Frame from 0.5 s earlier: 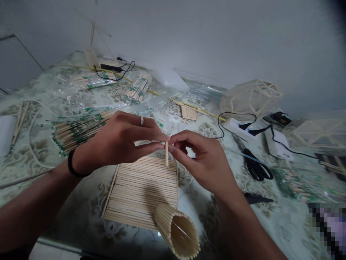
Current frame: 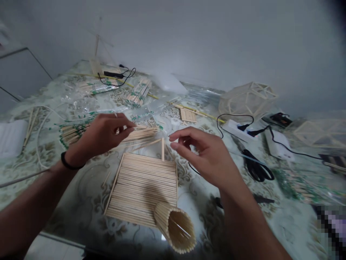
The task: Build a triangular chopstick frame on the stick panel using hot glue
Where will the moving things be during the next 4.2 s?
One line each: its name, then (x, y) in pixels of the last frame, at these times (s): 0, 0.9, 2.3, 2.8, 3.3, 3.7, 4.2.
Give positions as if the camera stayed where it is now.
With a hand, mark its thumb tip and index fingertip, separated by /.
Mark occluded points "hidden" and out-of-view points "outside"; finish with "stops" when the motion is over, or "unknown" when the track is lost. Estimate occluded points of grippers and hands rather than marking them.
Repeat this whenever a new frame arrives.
black hot glue gun: hidden (203, 147) (225, 170) (172, 180) (204, 174) (188, 176) (148, 174)
long wooden chopstick: hidden hidden (142, 158) (125, 139) (144, 156) (130, 137) (133, 145)
left hand: (133, 129)/(135, 130) (113, 147)/(111, 148) (126, 161)/(130, 162) (121, 152)/(121, 153) (128, 159)/(131, 160) (122, 152)/(122, 153) (123, 156)/(124, 159)
right hand: (172, 142)/(170, 140) (220, 161)/(218, 166) (198, 175)/(197, 175) (162, 187)/(164, 183) (179, 180)/(188, 183) (170, 184)/(176, 181) (138, 180)/(143, 181)

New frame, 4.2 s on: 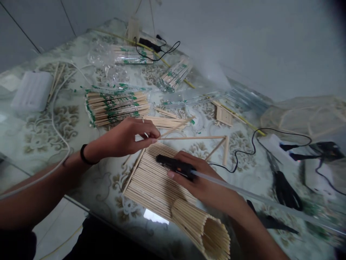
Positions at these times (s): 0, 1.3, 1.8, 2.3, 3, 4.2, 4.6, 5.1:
black hot glue gun: (176, 167) (311, 174) (320, 172) (322, 173) (315, 173) (222, 198) (190, 172) (169, 159)
long wooden chopstick: (172, 131) (179, 150) (181, 151) (181, 152) (181, 153) (186, 149) (184, 141) (170, 117)
left hand: (157, 140)/(156, 144) (164, 149)/(167, 151) (165, 149)/(168, 151) (165, 150)/(169, 152) (164, 151)/(168, 153) (165, 152)/(168, 154) (163, 150)/(165, 151) (153, 134)/(154, 134)
right hand: (167, 171)/(171, 173) (254, 167)/(236, 171) (265, 162)/(251, 160) (265, 162)/(251, 162) (259, 161)/(237, 163) (210, 211)/(211, 208) (180, 180)/(182, 178) (159, 163)/(172, 168)

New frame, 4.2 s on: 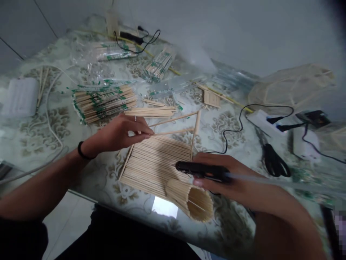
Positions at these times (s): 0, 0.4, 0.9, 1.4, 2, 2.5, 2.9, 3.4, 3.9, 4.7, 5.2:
black hot glue gun: (203, 170) (176, 154) (156, 146) (154, 144) (153, 144) (154, 144) (153, 144) (164, 149) (184, 152) (257, 164) (252, 162)
long wooden chopstick: (169, 133) (165, 125) (150, 105) (150, 106) (151, 105) (151, 108) (152, 108) (156, 114) (161, 129) (162, 135) (162, 135)
left hand: (150, 138)/(153, 139) (147, 136)/(150, 137) (137, 123)/(139, 123) (138, 125)/(138, 129) (138, 127)/(137, 130) (137, 128)/(137, 132) (137, 128)/(137, 133) (138, 131)/(140, 134) (143, 135)/(146, 139) (146, 137)/(149, 140) (146, 136)/(150, 140)
right hand: (191, 181)/(193, 180) (166, 161)/(170, 160) (147, 150)/(160, 153) (145, 147)/(154, 150) (144, 148)/(151, 150) (144, 148)/(151, 150) (144, 147)/(151, 150) (151, 153)/(162, 156) unknown

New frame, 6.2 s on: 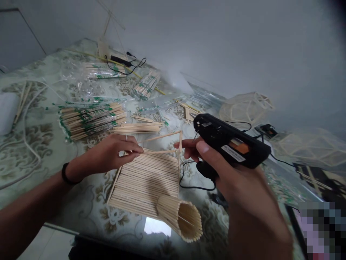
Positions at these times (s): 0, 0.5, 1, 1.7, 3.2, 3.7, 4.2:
black hot glue gun: (230, 141) (231, 142) (247, 149) (243, 149) (244, 150) (275, 158) hidden
left hand: (140, 154)/(143, 155) (141, 154)/(143, 155) (140, 154)/(144, 154) (142, 154)/(144, 156) (134, 148)/(136, 151) (126, 132)/(128, 133) (123, 132)/(123, 132)
right hand: (196, 142)/(185, 148) (198, 142)/(186, 145) (201, 142)/(188, 145) (199, 144)/(186, 145) (199, 145)/(186, 146) (223, 146)/(208, 156) unknown

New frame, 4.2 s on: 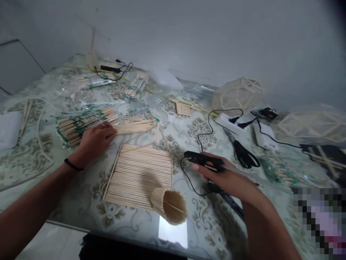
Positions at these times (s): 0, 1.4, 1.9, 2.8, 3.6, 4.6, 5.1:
black hot glue gun: hidden (197, 165) outside (197, 159) (188, 155) (184, 152) (184, 153)
long wooden chopstick: hidden (90, 91) (281, 90) (165, 139) (161, 146) (163, 148) (164, 150)
left hand: (116, 134)/(116, 134) (109, 123)/(108, 123) (218, 169)/(214, 175) (152, 146)/(159, 137) (155, 147)/(157, 141) (156, 141)/(157, 142) (157, 142)/(158, 143)

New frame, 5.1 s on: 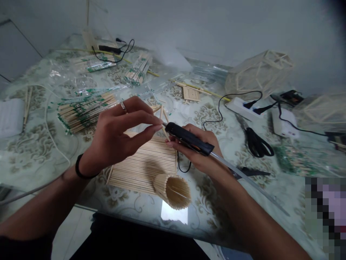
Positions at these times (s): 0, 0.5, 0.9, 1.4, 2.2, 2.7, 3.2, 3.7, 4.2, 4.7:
black hot glue gun: (189, 139) (189, 139) (189, 140) (191, 140) (200, 136) (210, 137) (215, 137) (210, 135) (209, 137) (208, 138)
left hand: (159, 126)/(160, 127) (159, 126)/(161, 128) (158, 126)/(160, 127) (158, 128)/(159, 127) (156, 124)/(158, 125) (134, 106)/(134, 118) (107, 99)/(104, 126) (153, 103)/(162, 107) (161, 110)/(167, 117) (156, 110)/(166, 114)
right hand: (166, 143)/(173, 142) (166, 143)/(173, 142) (166, 143)/(174, 143) (166, 146)/(174, 143) (172, 141)/(179, 140) (179, 139)/(194, 148) (182, 140)/(199, 146) (178, 139)/(201, 145) (175, 141)/(202, 149) (175, 141)/(204, 149)

